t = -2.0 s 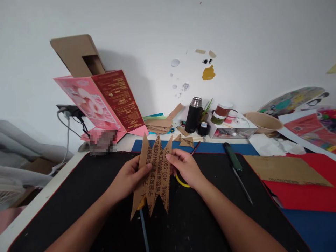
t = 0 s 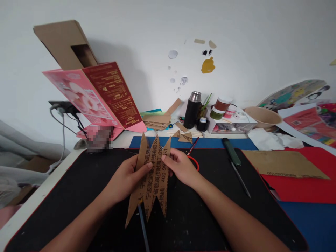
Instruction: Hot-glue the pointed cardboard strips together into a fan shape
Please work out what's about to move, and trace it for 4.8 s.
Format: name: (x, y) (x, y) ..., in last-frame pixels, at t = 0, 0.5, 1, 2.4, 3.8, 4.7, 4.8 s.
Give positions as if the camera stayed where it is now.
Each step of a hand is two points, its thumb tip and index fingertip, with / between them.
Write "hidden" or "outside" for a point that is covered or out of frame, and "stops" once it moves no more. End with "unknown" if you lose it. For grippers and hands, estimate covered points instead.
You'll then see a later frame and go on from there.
fan of pointed printed cardboard strips: (150, 178) (150, 177) (150, 178) (149, 176) (148, 175) (153, 167) (152, 168)
left hand: (156, 165)/(157, 162) (156, 165)/(156, 161) (156, 164)/(156, 163) (154, 162)/(154, 161) (153, 162)/(154, 161) (152, 158)/(157, 159) (155, 161)/(158, 160)
right hand: (159, 156)/(161, 160) (158, 158)/(160, 160) (158, 159)/(160, 160) (157, 161)/(157, 161) (155, 163)/(155, 160) (158, 157)/(157, 157) (158, 158)/(158, 158)

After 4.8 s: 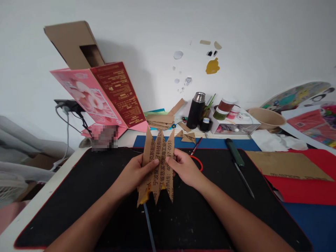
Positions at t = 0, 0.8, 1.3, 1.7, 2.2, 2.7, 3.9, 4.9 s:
fan of pointed printed cardboard strips: (158, 167) (156, 164) (154, 165) (154, 164) stops
left hand: (161, 159)/(163, 159) (159, 160)/(159, 160) (158, 159)/(157, 159) (158, 159)/(157, 160) (157, 158)/(157, 158) stops
right hand: (163, 157)/(163, 157) (162, 158)/(163, 159) (159, 160)/(161, 164) (159, 161)/(160, 164) (159, 160)/(160, 163) (157, 162)/(160, 166) (156, 164)/(157, 164) (157, 165)/(153, 162)

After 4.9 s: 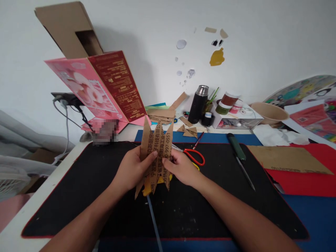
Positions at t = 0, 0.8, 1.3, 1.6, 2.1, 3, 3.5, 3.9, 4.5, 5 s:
fan of pointed printed cardboard strips: (156, 156) (154, 155) (154, 155) (153, 154) (154, 154) (153, 153) (152, 152) (176, 131) (182, 125) (175, 129)
yellow hot glue gun: (148, 186) (148, 186) (148, 186) (148, 186) (148, 186) (148, 186) (148, 186) (148, 186) (152, 178) (99, 169)
left hand: (159, 150)/(157, 151) (158, 150)/(156, 152) (157, 150)/(155, 150) (157, 149)/(155, 150) (157, 149)/(154, 150) (156, 148)/(154, 148) (156, 148)/(154, 148) (146, 144)/(147, 149) (161, 180)/(163, 177) (112, 167)/(113, 165)
right hand: (160, 159)/(156, 156) (158, 161)/(156, 158) (158, 160)/(156, 158) (157, 161)/(155, 157) (158, 161)/(154, 154) (158, 164)/(154, 158) (158, 163)/(155, 157) (178, 140)/(178, 141) (184, 136)/(183, 137) (178, 140)/(178, 142)

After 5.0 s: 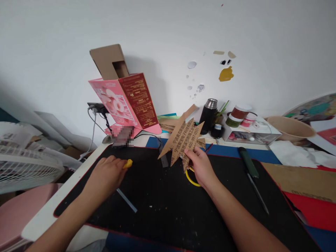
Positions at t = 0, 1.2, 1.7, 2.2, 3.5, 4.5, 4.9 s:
fan of pointed printed cardboard strips: (182, 139) (175, 150) (173, 152) (173, 151) (172, 149) (163, 146) (157, 169)
scissors with red and yellow handles: (191, 173) (191, 173) (191, 173) (191, 173) (191, 173) (191, 173) (198, 165)
left hand: (125, 167)/(126, 165) (160, 143)/(161, 139) (163, 149)/(163, 153) (158, 148)/(154, 156) (147, 142)/(145, 143) (145, 158)/(154, 148) (139, 186)/(155, 174)
right hand: (184, 149)/(184, 151) (183, 146)/(182, 155) (179, 150)/(179, 160) (188, 143)/(186, 155) (189, 143)/(188, 155) (165, 171)/(164, 170) unknown

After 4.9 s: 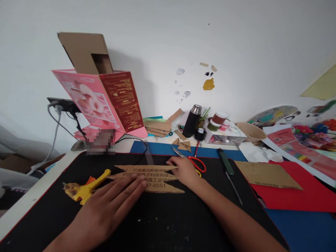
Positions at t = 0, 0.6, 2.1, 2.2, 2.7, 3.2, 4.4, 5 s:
fan of pointed printed cardboard strips: (149, 178) (156, 181) (159, 181) (159, 181) (159, 181) (158, 180) (159, 182) (160, 178)
left hand: (127, 200)/(147, 184) (151, 200)/(161, 191) (155, 199)/(161, 195) (154, 199)/(161, 195) (156, 200)/(157, 200) (156, 198)/(159, 197) (144, 196)/(150, 188) (151, 191)/(155, 184)

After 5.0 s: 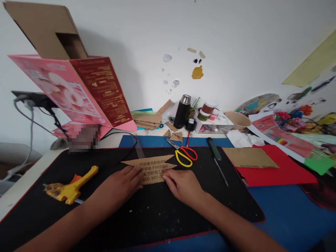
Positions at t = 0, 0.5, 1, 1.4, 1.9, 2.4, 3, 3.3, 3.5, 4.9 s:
left hand: (141, 184)/(145, 176) (142, 186)/(146, 177) (142, 187)/(146, 177) (133, 187)/(144, 181) (137, 191)/(146, 185) (137, 191)/(145, 188) (139, 191)/(145, 189) (141, 189)/(148, 187) stops
right hand: (165, 177)/(165, 180) (173, 181)/(173, 174) (172, 181)/(173, 180) (172, 181)/(173, 181) (166, 189)/(166, 179) (168, 185)/(167, 180) (168, 185)/(168, 183) (168, 184)/(168, 184) (168, 183)/(168, 183) (168, 186)/(166, 177)

